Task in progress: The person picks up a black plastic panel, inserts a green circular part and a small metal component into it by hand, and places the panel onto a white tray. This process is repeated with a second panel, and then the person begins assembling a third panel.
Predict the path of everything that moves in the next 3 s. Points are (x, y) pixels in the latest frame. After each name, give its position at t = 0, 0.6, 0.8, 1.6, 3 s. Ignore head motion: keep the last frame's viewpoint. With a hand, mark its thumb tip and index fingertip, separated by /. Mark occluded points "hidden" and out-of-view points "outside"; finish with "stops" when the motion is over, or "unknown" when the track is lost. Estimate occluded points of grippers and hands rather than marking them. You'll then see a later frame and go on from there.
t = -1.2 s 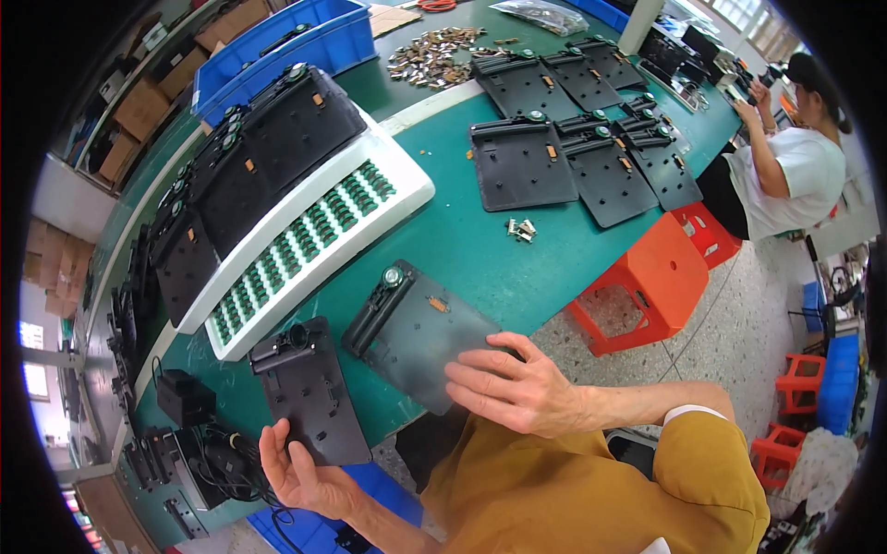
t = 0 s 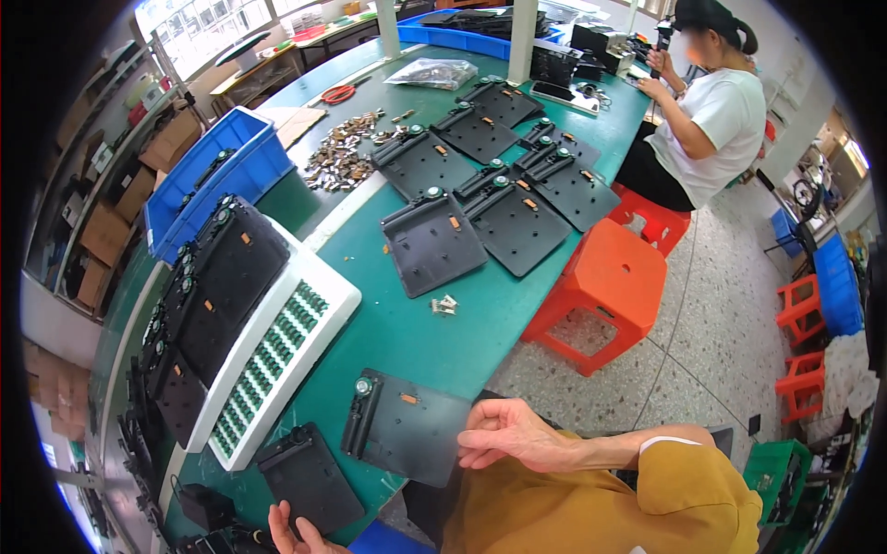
black plastic panel with green circular part: (406, 427) (418, 431) (425, 430) (425, 434) (432, 410)
left hand: (297, 517)/(271, 507) (292, 513)/(268, 508) (294, 512)/(273, 504) (296, 519)/(278, 500) (306, 513)/(285, 496)
right hand: (456, 436)/(461, 441) (467, 432)/(464, 430) (473, 431)/(468, 427) (476, 430)/(466, 425) (488, 405)/(473, 393)

